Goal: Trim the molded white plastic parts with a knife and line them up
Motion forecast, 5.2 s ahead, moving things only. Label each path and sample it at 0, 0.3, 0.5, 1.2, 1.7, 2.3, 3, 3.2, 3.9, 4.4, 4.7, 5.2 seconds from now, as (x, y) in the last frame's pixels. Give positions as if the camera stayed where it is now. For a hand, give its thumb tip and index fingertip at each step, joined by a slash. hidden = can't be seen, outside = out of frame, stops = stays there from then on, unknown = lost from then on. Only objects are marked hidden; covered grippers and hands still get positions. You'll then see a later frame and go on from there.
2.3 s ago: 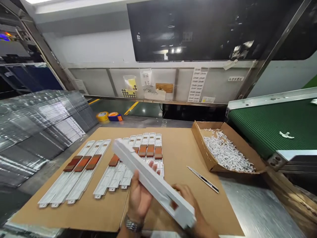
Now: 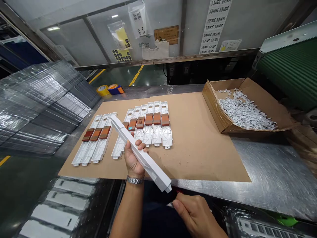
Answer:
long white plastic part with one window: (141, 153) (140, 146) (134, 147) (131, 150) (131, 150) (131, 151) (130, 151) (131, 151) (130, 152) (131, 152) (130, 152) (133, 153)
utility knife: (177, 193) (201, 181) (200, 175) (192, 170) (193, 170) (192, 170) (193, 170) (194, 170) (193, 174) (198, 176) (195, 176) (199, 172)
left hand: (130, 142)/(132, 134) (141, 149)/(131, 136) (143, 149)/(130, 137) (145, 154)/(125, 142) (145, 154)/(125, 142) (144, 154)/(127, 143) (146, 155)/(124, 142) (146, 153)/(123, 142) (145, 155)/(122, 143) (144, 155)/(125, 144) (144, 154)/(124, 144) (145, 156)/(127, 143)
right hand: (176, 199)/(185, 215) (197, 188)/(191, 172) (197, 185)/(193, 169) (189, 178)/(189, 162) (190, 179)/(190, 163) (190, 179)/(190, 164) (191, 180)/(192, 165) (193, 178)/(194, 164) (191, 181)/(191, 166) (194, 182)/(196, 167) (192, 183)/(193, 168) (196, 180)/(197, 164)

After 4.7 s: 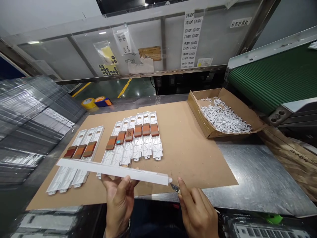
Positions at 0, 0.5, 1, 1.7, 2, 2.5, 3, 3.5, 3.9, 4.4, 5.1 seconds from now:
long white plastic part with one window: (115, 171) (118, 171) (109, 174) (129, 183) (146, 196) (140, 153) (142, 152) (143, 154) (144, 152) (139, 147) (130, 156)
utility knife: (177, 189) (182, 184) (183, 185) (201, 189) (208, 170) (193, 195) (175, 197) (171, 197) (171, 197) (173, 206) (177, 188)
left hand: (129, 171)/(108, 161) (131, 172)/(112, 161) (130, 176)/(109, 166) (122, 182)/(134, 165) (127, 179)/(137, 172) (148, 160)/(149, 153) (146, 157)/(152, 151) (146, 158)/(153, 153) (148, 158)/(153, 152) (150, 156)/(147, 149) (152, 166)/(127, 153)
right hand: (181, 195)/(180, 178) (185, 191)/(184, 174) (185, 192)/(183, 174) (192, 186)/(192, 168) (198, 171)/(196, 157) (186, 191)/(178, 174) (178, 202)/(178, 212) (174, 200)/(179, 214) (174, 199)/(179, 213) (176, 207)/(178, 220) (180, 196)/(177, 179)

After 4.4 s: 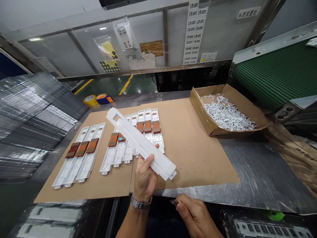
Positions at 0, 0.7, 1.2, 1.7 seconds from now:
long white plastic part with one window: (141, 143) (132, 152) (112, 157) (114, 157)
utility knife: (175, 202) (179, 185) (175, 182) (175, 182)
left hand: (152, 152)/(149, 146) (154, 162)/(129, 149) (157, 164)/(119, 156) (157, 163)/(120, 155)
right hand: (178, 203)/(180, 215) (182, 192)/(179, 175) (178, 191)/(177, 175) (178, 192)/(178, 175)

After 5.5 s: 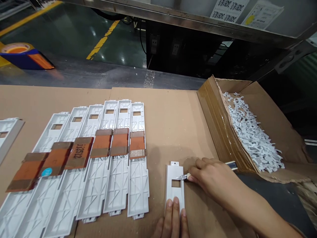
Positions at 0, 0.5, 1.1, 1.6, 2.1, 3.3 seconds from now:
utility knife: (201, 173) (192, 154) (202, 145) (203, 186) (200, 190) (202, 193)
right hand: (190, 175)/(194, 175) (188, 163)/(190, 165) (194, 156)/(197, 163) (194, 183)/(194, 183) (191, 187)/(191, 187) (195, 190)/(192, 184)

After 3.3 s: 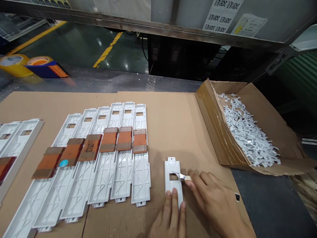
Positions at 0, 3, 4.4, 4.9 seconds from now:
utility knife: (198, 182) hidden (204, 191) (203, 191)

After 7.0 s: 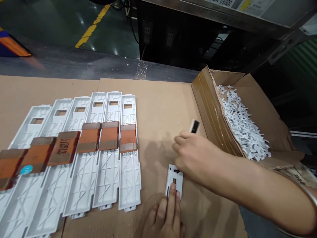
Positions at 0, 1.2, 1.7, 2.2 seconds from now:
utility knife: (188, 142) (215, 208) (196, 190) (194, 187)
white plastic part with several cutouts: (173, 190) (165, 200) (167, 192) (169, 190)
left hand: (184, 216)/(179, 195) outside/(162, 217) (176, 228)/(167, 220) (174, 221)/(168, 223)
right hand: (186, 162)/(190, 171) (220, 217)/(211, 203) (193, 190)/(188, 183) (189, 187)/(186, 181)

